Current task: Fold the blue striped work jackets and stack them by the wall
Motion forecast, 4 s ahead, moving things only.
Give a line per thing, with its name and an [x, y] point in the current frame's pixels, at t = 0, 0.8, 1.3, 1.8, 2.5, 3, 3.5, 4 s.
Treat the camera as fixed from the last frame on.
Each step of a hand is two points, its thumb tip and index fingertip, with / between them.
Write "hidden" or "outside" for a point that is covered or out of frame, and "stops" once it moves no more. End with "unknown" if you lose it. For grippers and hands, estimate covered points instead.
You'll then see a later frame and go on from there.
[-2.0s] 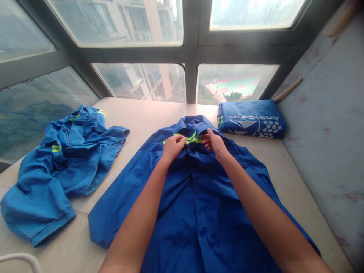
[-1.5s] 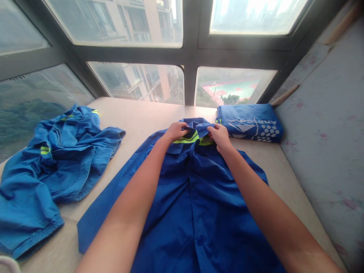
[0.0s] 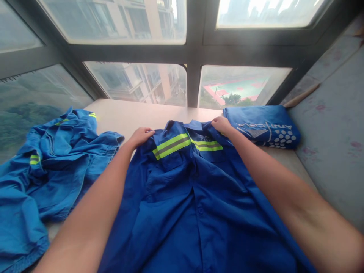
blue work jacket with yellow chest stripes: [195, 205] [197, 236] [193, 205] [192, 182] [195, 195] [197, 207] [193, 210] [190, 186]
left hand: [157, 133]/[155, 136] [142, 148]/[143, 146] [126, 103]/[128, 101] [159, 123]/[158, 121] outside outside outside unknown
right hand: [213, 124]/[211, 127] [237, 132]/[231, 132] [236, 88]/[228, 87] unknown

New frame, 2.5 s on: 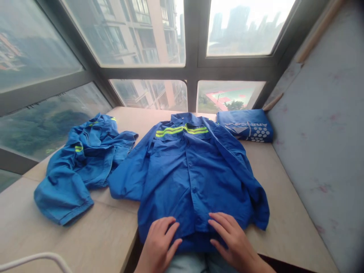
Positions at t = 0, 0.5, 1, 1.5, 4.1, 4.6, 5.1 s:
blue work jacket with yellow chest stripes: [191, 171] [190, 173] [188, 178] [188, 168] hidden hidden [156, 80]
left hand: [177, 236]/[180, 224] [176, 231]/[186, 224] [154, 243]/[165, 222] unknown
right hand: [215, 236]/[208, 222] [219, 218]/[210, 214] [233, 237]/[218, 225] [259, 213]/[255, 199] unknown

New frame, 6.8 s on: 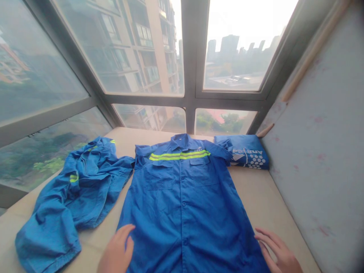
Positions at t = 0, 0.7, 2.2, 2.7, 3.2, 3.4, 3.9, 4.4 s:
blue work jacket with yellow chest stripes: [183, 201] [183, 201] [183, 191] [181, 188] [182, 186] [182, 182] [181, 186] [182, 183]

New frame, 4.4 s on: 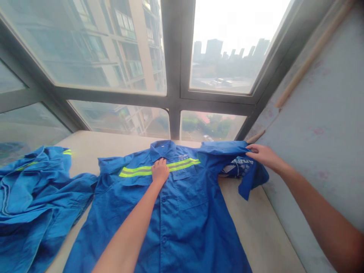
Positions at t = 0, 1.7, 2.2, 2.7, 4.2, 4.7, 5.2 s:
blue work jacket with yellow chest stripes: [163, 211] hidden [167, 232] [168, 229] [168, 229] [169, 232] [161, 235]
right hand: [244, 153]/[242, 152] [234, 190]/[233, 186] outside outside [209, 243]/[205, 223] [219, 247]/[215, 226] [220, 245]/[215, 226]

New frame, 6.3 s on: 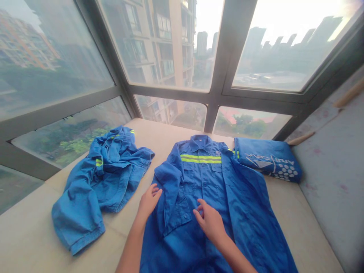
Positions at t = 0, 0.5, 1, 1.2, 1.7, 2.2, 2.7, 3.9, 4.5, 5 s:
blue work jacket with yellow chest stripes: [208, 201] [206, 204] [204, 206] [204, 207] [207, 211] [205, 207] [202, 198] [202, 202] stops
left hand: [162, 190]/[158, 186] [159, 193]/[161, 187] [158, 193]/[157, 188] [154, 207]/[153, 200] [149, 263]/[147, 260] [139, 251]/[140, 244] [160, 176]/[154, 172] [161, 250]/[161, 226] [181, 223]/[183, 205] [178, 207]/[179, 193]
right hand: [197, 211]/[197, 202] [176, 240]/[168, 233] outside/[170, 268] outside/[186, 250] outside unknown

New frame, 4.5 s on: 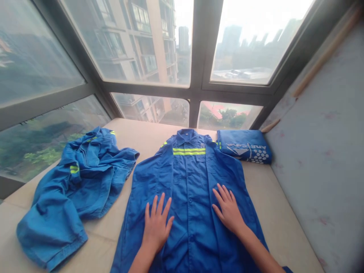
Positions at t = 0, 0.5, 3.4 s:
left hand: [169, 218]/[170, 201] [166, 203]/[165, 190] [190, 247]/[196, 223]
right hand: [216, 205]/[214, 191] [205, 194]/[204, 182] unknown

